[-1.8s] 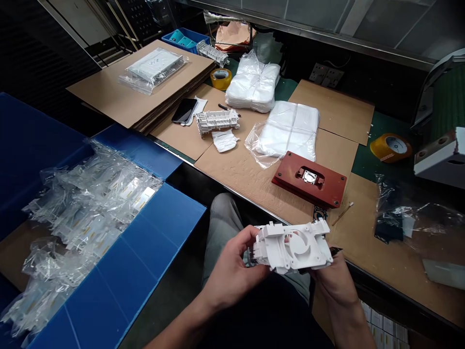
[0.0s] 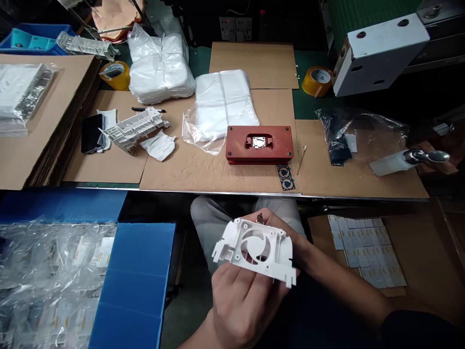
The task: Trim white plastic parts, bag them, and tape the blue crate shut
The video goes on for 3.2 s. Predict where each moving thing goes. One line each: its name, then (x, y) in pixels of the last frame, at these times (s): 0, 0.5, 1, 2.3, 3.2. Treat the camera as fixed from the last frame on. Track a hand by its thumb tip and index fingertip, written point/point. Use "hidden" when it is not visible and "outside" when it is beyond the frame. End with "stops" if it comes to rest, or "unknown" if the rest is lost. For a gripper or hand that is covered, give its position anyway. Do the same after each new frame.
left hand: (281, 270)/(278, 275) (284, 270)/(278, 279) (285, 269)/(281, 274) (285, 267)/(282, 268) (285, 267)/(282, 265)

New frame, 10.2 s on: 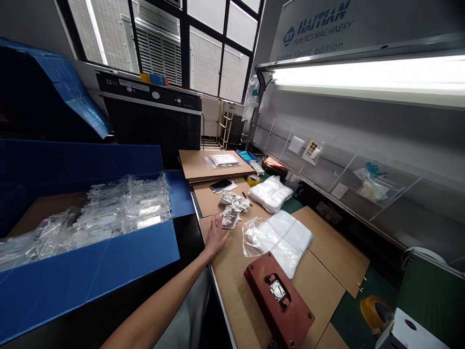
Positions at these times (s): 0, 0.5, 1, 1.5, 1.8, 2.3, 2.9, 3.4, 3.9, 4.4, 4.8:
white plastic housing with fan grille: hidden hidden (224, 295) (207, 325) (199, 328) (201, 330) (199, 346) outside (221, 343) (218, 338) (215, 342)
trimming knife: hidden hidden outside outside outside outside outside outside outside (248, 340) (244, 341)
left hand: (228, 225)/(222, 214) (242, 268)/(246, 246) (225, 305)/(231, 279) (202, 339)/(209, 303) (195, 343)/(205, 308) (196, 344)/(204, 309) outside/(203, 309) outside/(203, 311) outside/(217, 345) outside/(212, 348) outside

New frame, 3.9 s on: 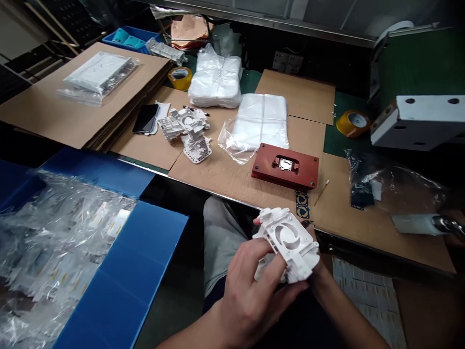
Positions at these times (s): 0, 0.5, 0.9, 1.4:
white plastic housing with fan grille: (286, 244) (284, 247) (287, 254) (286, 255)
trimming knife: (317, 236) (306, 224) (309, 230) (309, 230)
left hand: (297, 278)/(289, 254) (293, 280)/(291, 263) (295, 289)/(295, 270) (295, 288)/(295, 271)

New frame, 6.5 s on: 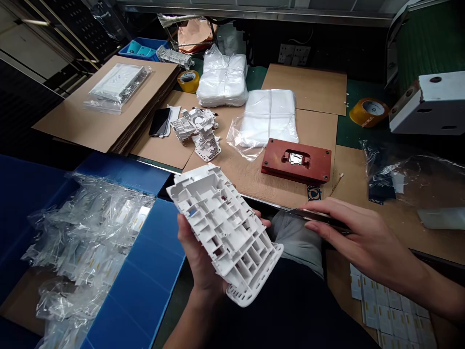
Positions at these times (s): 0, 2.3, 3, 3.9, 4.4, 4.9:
white plastic housing with fan grille: (224, 233) (200, 219) (204, 220) (196, 212) (248, 226) (263, 275)
trimming knife: (323, 220) (294, 227) (292, 230) (295, 236) (324, 213) (337, 186)
left hand: (181, 209)/(237, 192) (237, 229)/(219, 200) (237, 231)/(220, 202) (222, 215)/(202, 191) (218, 209)/(244, 197) (225, 242)/(287, 274)
right hand: (312, 227)/(301, 211) (277, 234)/(278, 204) (277, 235)/(275, 212) (276, 238)/(290, 243) (308, 216)/(296, 204) (301, 229)/(285, 204)

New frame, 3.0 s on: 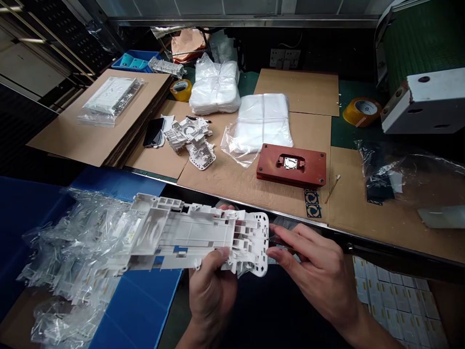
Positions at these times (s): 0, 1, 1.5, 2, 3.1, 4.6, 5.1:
white plastic housing with fan grille: (195, 238) (187, 229) (241, 241) (257, 296) hidden hidden (329, 264)
trimming knife: (286, 244) (291, 247) (321, 221) (328, 197) (294, 220) hidden hidden
left hand: (228, 247)/(212, 216) (213, 231)/(193, 205) (209, 226)/(236, 210) (216, 261)/(282, 294) unknown
right hand: (270, 251)/(269, 224) (271, 251)/(287, 255) (304, 225)/(292, 212) (294, 245)/(277, 217) (279, 227)/(281, 222) (415, 287)/(411, 290) unknown

